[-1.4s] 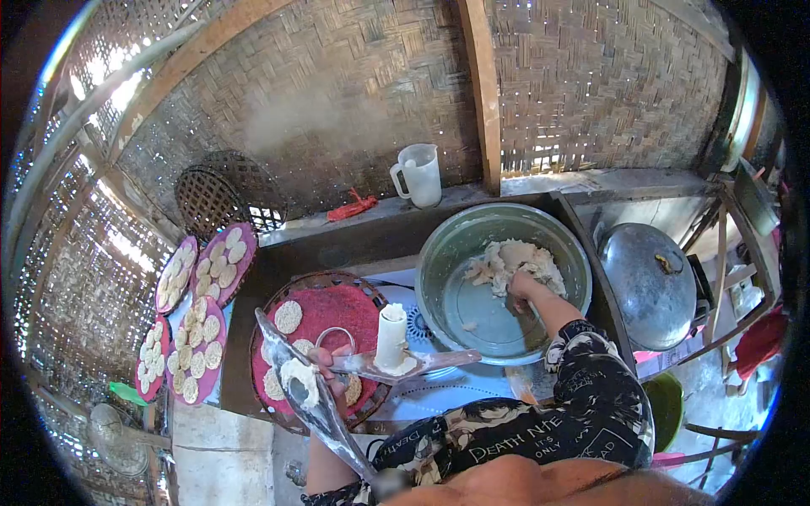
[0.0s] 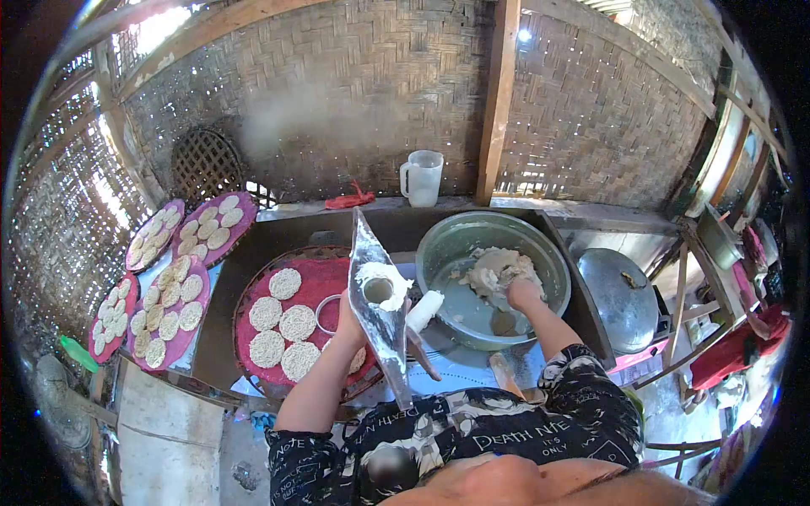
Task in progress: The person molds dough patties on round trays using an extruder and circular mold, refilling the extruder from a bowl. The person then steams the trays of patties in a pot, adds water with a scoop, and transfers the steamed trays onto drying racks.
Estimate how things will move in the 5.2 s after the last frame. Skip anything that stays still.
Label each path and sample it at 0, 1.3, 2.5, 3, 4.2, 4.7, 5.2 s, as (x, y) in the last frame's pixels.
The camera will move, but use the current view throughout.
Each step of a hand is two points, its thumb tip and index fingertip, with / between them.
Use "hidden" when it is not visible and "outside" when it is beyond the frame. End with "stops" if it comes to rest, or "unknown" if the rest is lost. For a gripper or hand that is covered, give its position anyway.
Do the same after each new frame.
metal extruder barrel with handles: (378, 293) (430, 277) (417, 269) (408, 265) (408, 248) (435, 264) (440, 237)
wooden plunger with white piston: (415, 329) (439, 327) (417, 319) (418, 321) (425, 310) (429, 321) (460, 288)
flat wooden spatula: (509, 290) (499, 244) (502, 210) (510, 216) (510, 218) (490, 215) (447, 211)
left hand: (391, 292)/(393, 282) (447, 282)/(446, 270) (426, 276)/(422, 262) (421, 264)/(427, 254) (425, 248)/(434, 244) (443, 270)/(444, 262) (429, 223)/(442, 218)
right hand: (508, 290)/(514, 292) (486, 266)/(473, 259) (512, 218)/(516, 204) (522, 222)/(528, 208) (528, 220)/(529, 204) (478, 236)/(481, 226) (476, 235)/(475, 235)

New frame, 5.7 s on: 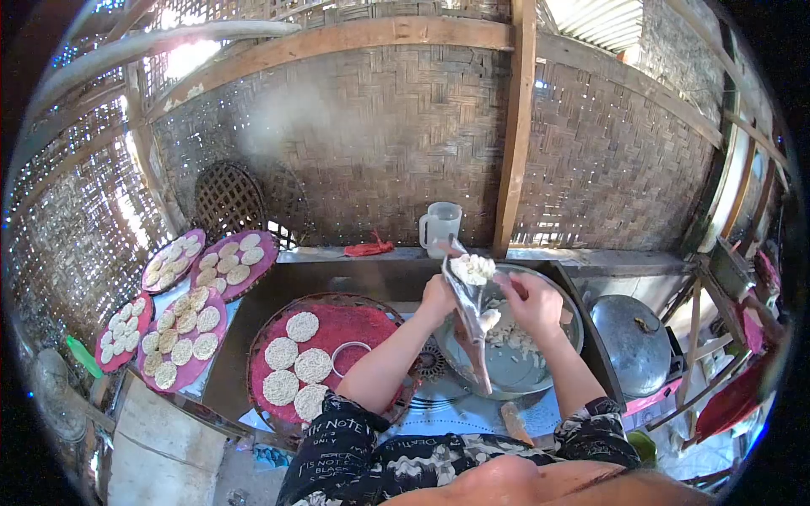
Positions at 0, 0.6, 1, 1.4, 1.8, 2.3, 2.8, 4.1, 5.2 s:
metal extruder barrel with handles: (464, 283) (450, 280) (388, 267) (361, 342) (374, 367) (375, 373) (357, 367) (331, 333) (328, 309)
wooden plunger with white piston: (475, 334) (465, 336) (451, 316) (456, 347) (458, 338) (412, 353) (395, 323) (342, 317) (340, 296)
flat wooden spatula: (487, 272) (493, 296) (520, 330) (524, 341) stops
left hand: (463, 288)/(462, 278) (451, 276)/(458, 278) (420, 278)/(416, 266) (391, 331)/(382, 292) (399, 384)/(394, 361) (397, 377)/(380, 361) (280, 310)/(298, 231) (258, 296)/(278, 303) (335, 338)/(329, 312)
right hand: (505, 286)/(515, 278) (515, 309)/(521, 302) (529, 304)/(527, 291) (504, 320)/(442, 342) (457, 360)/(446, 287) (421, 391)/(399, 329) (449, 319)/(412, 371) (367, 312)/(382, 333) (369, 307)/(363, 311)

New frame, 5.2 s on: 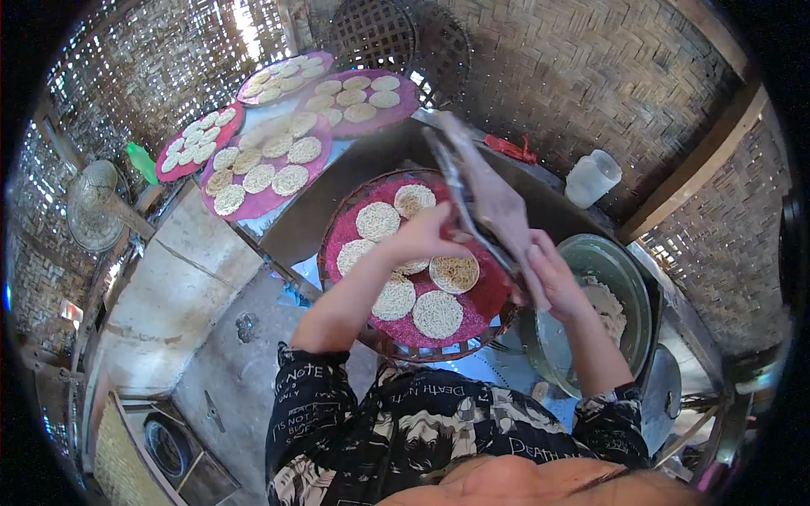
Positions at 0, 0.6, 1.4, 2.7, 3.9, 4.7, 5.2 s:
metal extruder barrel with handles: (471, 213) (313, 304) (304, 307) (338, 316) (495, 276) (481, 262) (506, 260)
wooden plunger with white piston: (499, 210) (283, 292) (271, 295) (301, 302) (517, 265) (499, 255) (523, 258)
white ring mold: (454, 269) (455, 270) (450, 227) (473, 278) stops
round bamboo tray with red mesh: (421, 266) (421, 266) (421, 266) (436, 268) (441, 274) stops
left hand: (458, 246)/(465, 211) (306, 269)/(306, 250) (306, 275)/(308, 257) (327, 279)/(331, 267) (426, 163)/(461, 171) (413, 160)/(448, 171) (458, 176)/(500, 190)
right hand: (531, 247)/(512, 240) (476, 260)/(485, 261) (473, 222)/(480, 225) (514, 324)/(504, 325) (548, 280)/(533, 311) (522, 279)/(522, 292) (545, 289)/(540, 302)

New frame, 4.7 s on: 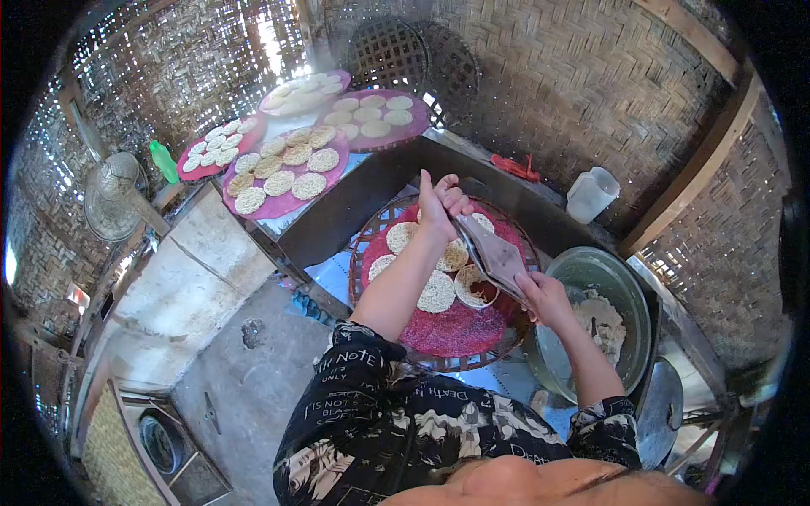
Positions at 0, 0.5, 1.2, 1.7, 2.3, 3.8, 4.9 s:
metal extruder barrel with handles: (482, 262) (505, 261) (552, 288) (593, 372) (617, 320) (529, 300) (565, 329)
wooden plunger with white piston: (499, 256) (520, 259) (572, 288) (630, 402) (653, 345) (578, 333) (550, 362)
flat wooden spatula: (594, 336) (594, 336) (594, 336) hidden hidden (587, 369) (658, 358)
left hand: (423, 170)/(453, 180) (462, 185)/(500, 198) (567, 308)/(565, 289) (573, 374)/(581, 366) (632, 350)/(650, 320) (558, 325)/(558, 300) (573, 344)/(584, 313)
right hand: (519, 277)/(520, 292) (541, 287)/(537, 301) (581, 329)/(560, 337) (610, 400)/(635, 385) (661, 370)/(665, 357) (593, 356)/(594, 363) (680, 386)/(676, 361)

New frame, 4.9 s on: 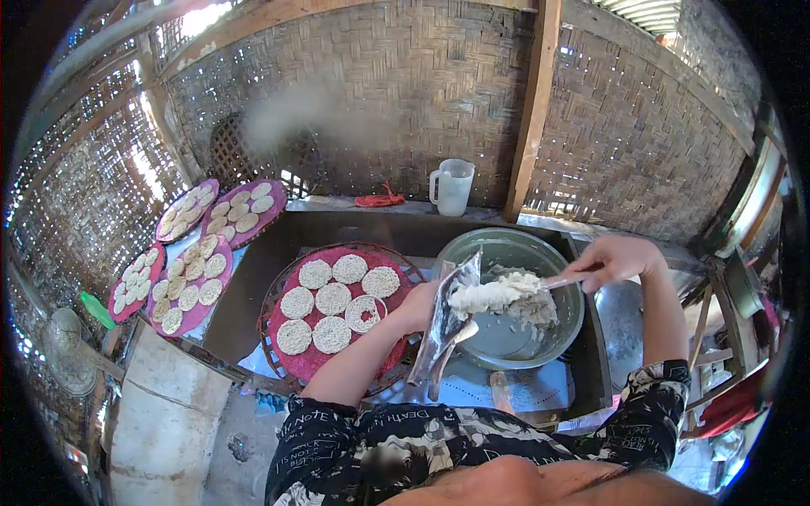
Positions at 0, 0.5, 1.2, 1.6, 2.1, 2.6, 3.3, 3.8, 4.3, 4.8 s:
metal extruder barrel with handles: (448, 310) (440, 304) (446, 306) (429, 287) (457, 310) (429, 298) (448, 304) (458, 279) (449, 265) (453, 271)
wooden plunger with white piston: (451, 344) (454, 338) (458, 340) (448, 328) (459, 344) (447, 338) (460, 338) (481, 309) (470, 298) (466, 304)
flat wooden spatula: (544, 283) (512, 278) (514, 257) (525, 262) (493, 272) (508, 262) (502, 264) (472, 260) (488, 275) (496, 288)
left hand: (462, 319)/(461, 288) (448, 290)/(458, 288) (457, 295)/(464, 289) (436, 281)/(452, 275) (456, 304)/(454, 296) (420, 277)/(441, 274) (456, 303)/(456, 295) (444, 254)/(463, 251) (440, 248)/(454, 244) (445, 262)/(449, 262)
right hand: (588, 292)/(569, 275) (507, 295)/(485, 283) (507, 276)/(498, 270) (556, 262)/(548, 245) (501, 277)/(489, 266) (548, 253)/(540, 236) (513, 280)/(503, 267) (510, 297)/(508, 279) (527, 296)/(531, 284) (523, 312)/(527, 299)

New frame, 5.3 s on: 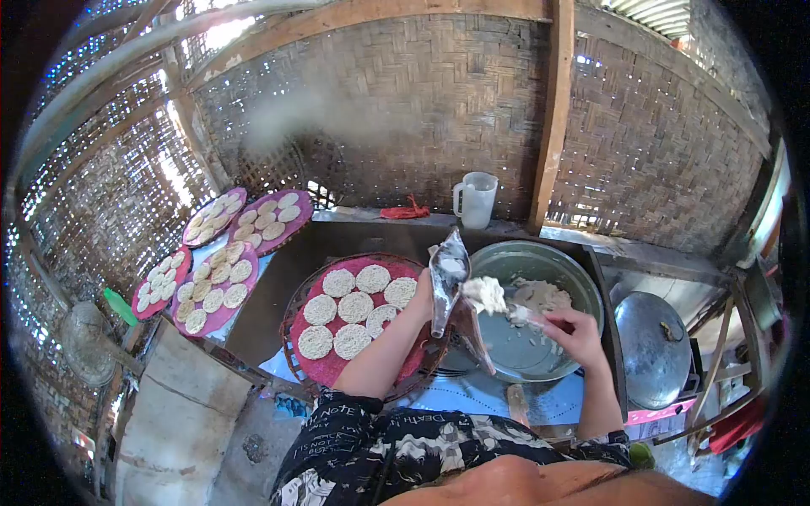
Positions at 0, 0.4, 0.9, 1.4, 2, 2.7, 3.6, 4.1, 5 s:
metal extruder barrel with handles: (448, 272) (389, 258) (373, 330) (372, 328) (319, 300) (370, 295) (375, 307) (314, 323) (258, 405)
wooden plunger with white piston: (467, 321) (437, 316) (469, 301) (375, 319) (351, 275) (375, 274) (383, 290) (317, 308) (228, 409)
flat wooden spatula: (521, 314) (530, 337) hidden hidden (503, 338) stops
white ring mold: (383, 321) (383, 321) (383, 321) (383, 321) (383, 321) (383, 321) (383, 321) (383, 321) (387, 361)
left hand: (444, 259)/(461, 257) (404, 282)/(409, 268) (394, 348)/(403, 311) (398, 369)/(395, 322) (254, 262)/(279, 202) (302, 250)/(320, 252) (311, 260)/(331, 262) (329, 322)/(317, 303) (269, 401)/(254, 395)
right hand: (548, 333)/(549, 318) (525, 324)/(534, 295) (478, 311)/(448, 288) (387, 381)/(377, 322) (406, 298)/(383, 313) (404, 286)/(416, 308) (399, 311)/(413, 321) (384, 297)/(390, 293) (402, 345)/(412, 346)

